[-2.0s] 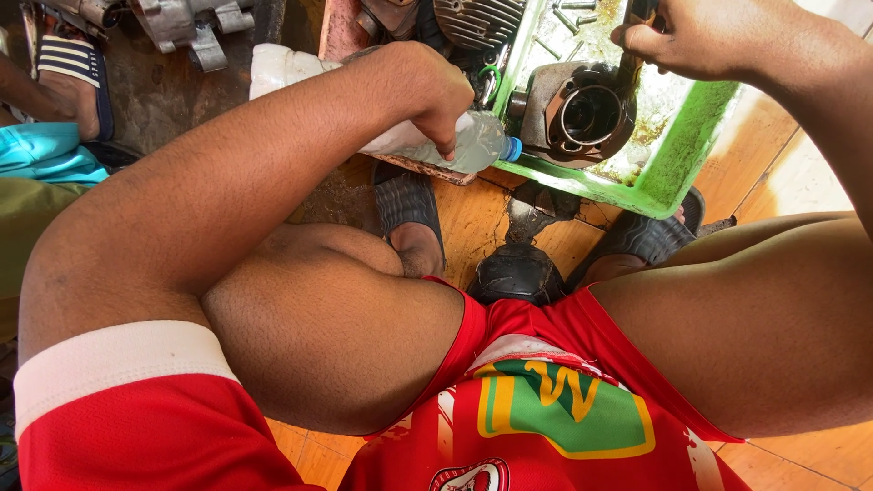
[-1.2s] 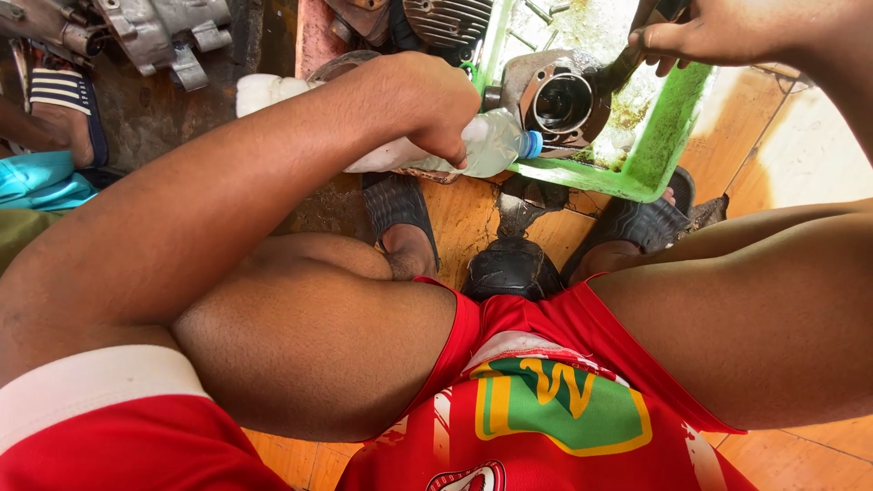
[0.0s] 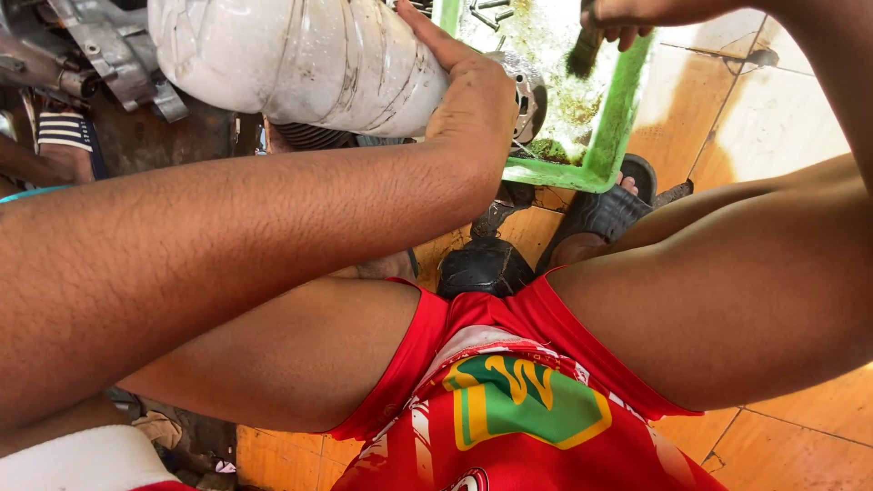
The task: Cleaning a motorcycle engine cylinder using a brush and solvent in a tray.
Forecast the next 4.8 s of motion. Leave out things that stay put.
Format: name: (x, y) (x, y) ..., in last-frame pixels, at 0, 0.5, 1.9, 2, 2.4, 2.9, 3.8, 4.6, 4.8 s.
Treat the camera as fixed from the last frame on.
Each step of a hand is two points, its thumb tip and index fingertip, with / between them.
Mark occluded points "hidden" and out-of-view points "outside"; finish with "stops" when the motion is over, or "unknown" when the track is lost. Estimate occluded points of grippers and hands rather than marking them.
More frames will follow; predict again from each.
clear plastic bottle with blue cap: (327, 63) (375, 5) (485, 165) (491, 170) (491, 219) (532, 232) (519, 232) stops
black-handled cleaning brush: (591, 30) (571, 21) (577, 79) (576, 75) (575, 72) (554, 98) (580, 52) (532, 52) (552, 37)
left hand: (414, 83)/(427, 56) (452, 42)/(448, 38) (474, 196)/(489, 133) (485, 206)/(496, 155) (480, 226)/(503, 190) (478, 218)/(502, 186) (493, 129)/(482, 50) (493, 135)/(489, 55) (497, 134)/(488, 69)
right hand: (653, 21)/(655, 29) (567, 29)/(563, 29) (584, 85)/(585, 82) (583, 84)/(590, 81) (578, 69)/(581, 71) (563, 99)/(566, 100) (582, 51)/(581, 52) (548, 42)/(542, 45) (556, 20)/(557, 33)

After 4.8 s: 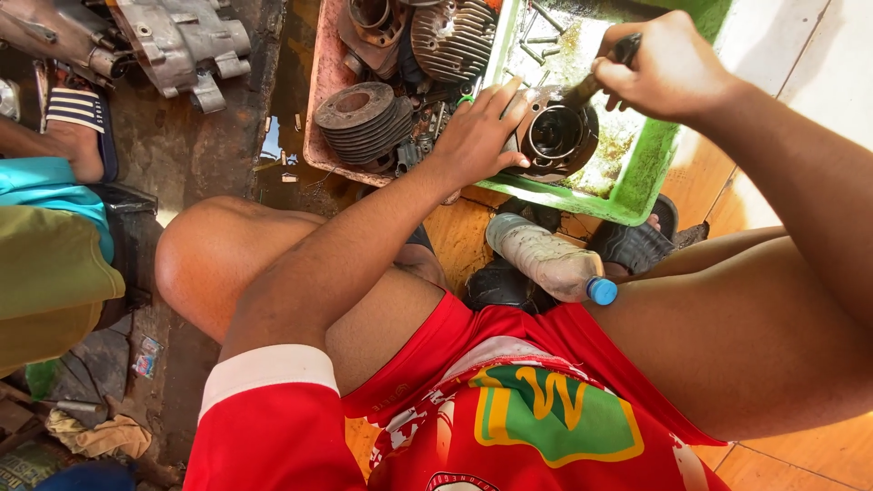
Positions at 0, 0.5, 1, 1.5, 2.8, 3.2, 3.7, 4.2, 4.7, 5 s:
black-handled cleaning brush: (595, 78) (554, 70) (548, 67) (538, 88) (542, 111) (540, 129) (548, 101) (551, 104) (539, 143) (534, 131)
metal engine cylinder with open bore: (552, 134) (552, 127) (554, 127) (552, 133) (552, 139) (543, 144) (551, 137) (552, 134) (538, 139) (541, 150)
left hand: (524, 161)/(523, 99) (526, 152)/(514, 104) (529, 149)/(509, 114) (527, 159)/(516, 115) (516, 154)/(529, 118) (513, 138)/(511, 137) (491, 113)/(491, 116) (491, 137)/(507, 105) (503, 146)/(501, 119) (496, 151)/(498, 125)
right hand: (601, 64)/(599, 75) (568, 53)/(567, 62) (560, 48)/(558, 58) (545, 94)/(549, 93) (550, 112)/(556, 106) (549, 127)/(549, 131) (553, 114)/(553, 108) (555, 116)/(554, 112) (539, 156)/(527, 143) (532, 140)/(529, 128)

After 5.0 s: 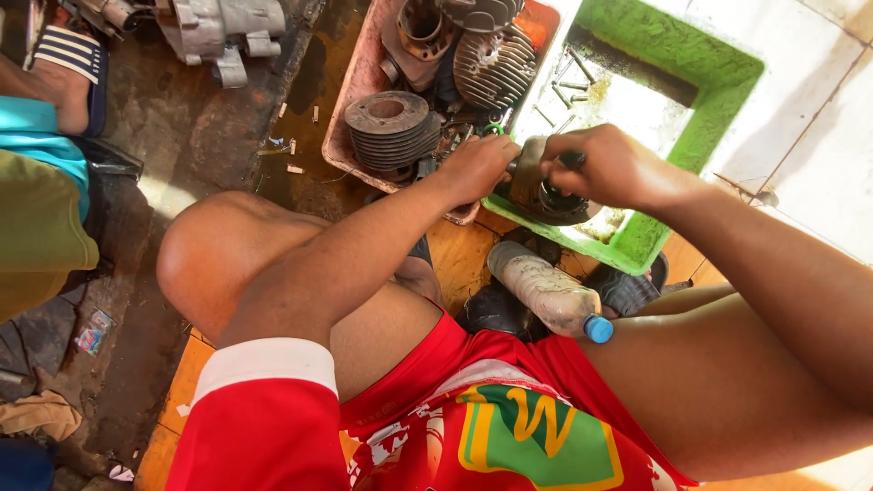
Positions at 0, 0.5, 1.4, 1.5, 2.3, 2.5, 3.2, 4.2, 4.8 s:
black-handled cleaning brush: (554, 166) (566, 142) (542, 152) (534, 177) (554, 144) (584, 120) (628, 129) (606, 160) (614, 175)
left hand: (507, 178)/(513, 155) (508, 176)/(509, 154) (520, 162)/(510, 150) (519, 155)/(509, 150) (520, 151)/(507, 153) (517, 154)/(504, 155) (513, 155)/(501, 154) (526, 160)/(504, 155) (537, 177)/(518, 161)
right hand: (551, 174)/(549, 162) (561, 143)/(564, 133) (546, 165)/(542, 154) (533, 187)/(529, 173) (549, 161)/(548, 167) (588, 117)/(589, 121) (638, 125)/(632, 137) (585, 172)/(595, 168) (601, 161)/(598, 166)

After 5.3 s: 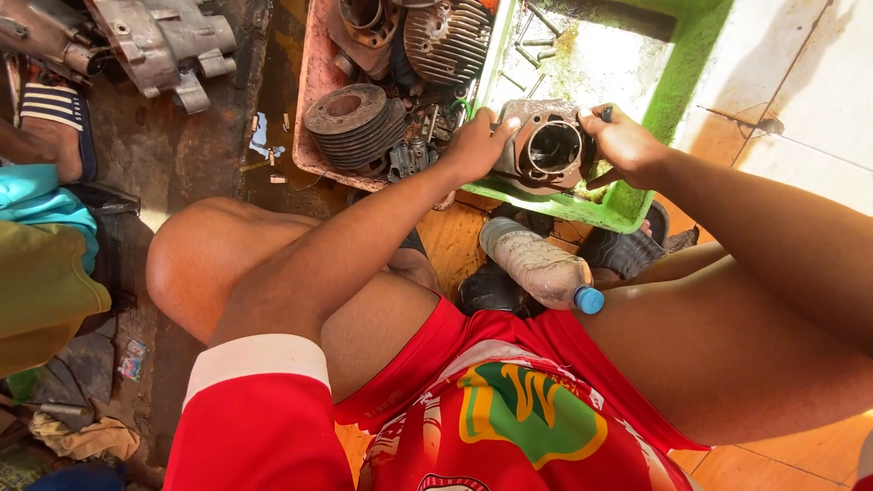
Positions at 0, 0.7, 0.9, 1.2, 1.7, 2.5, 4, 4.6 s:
black-handled cleaning brush: (596, 134) (599, 136) (599, 134) (599, 133) (601, 79) (615, 158) (630, 81) (591, 172)
metal engine cylinder with open bore: (544, 145) (543, 150) (541, 149) (541, 148) (539, 133) (544, 122) stops
left hand: (514, 122)/(494, 125) (512, 131)/(493, 132) (511, 128)/(490, 128) (511, 123)/(491, 129) (502, 118)/(489, 117) (504, 101)/(487, 94) (507, 98)/(491, 95) (514, 95)/(495, 99)
right hand: (581, 111)/(581, 118) (583, 110)/(574, 119) (582, 109)/(571, 119) (580, 108)/(571, 118) (603, 67)/(607, 73) (614, 165)/(602, 154) (633, 80)/(631, 93) (593, 167)/(597, 166)

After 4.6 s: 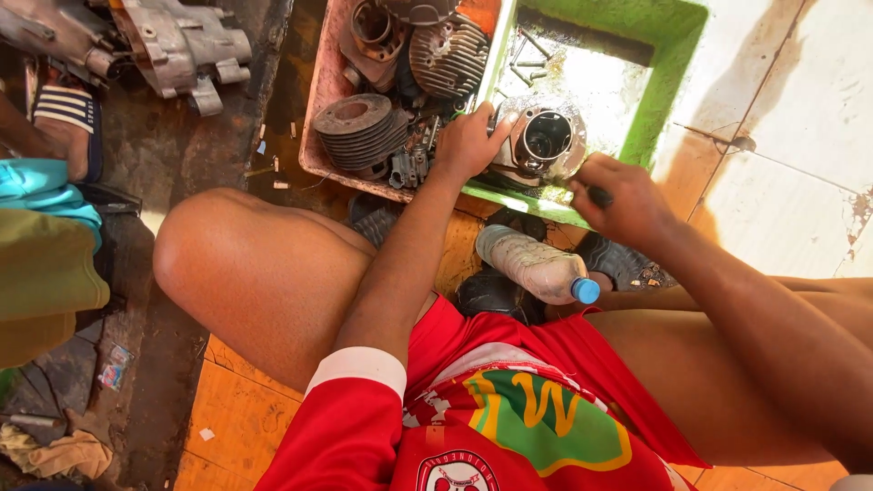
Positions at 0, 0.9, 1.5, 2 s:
black-handled cleaning brush: (581, 188) (528, 196) (525, 194) (520, 193)
right hand: (582, 184)/(586, 183) (533, 206)/(529, 196) (529, 195)/(528, 191) (525, 195)/(523, 188)

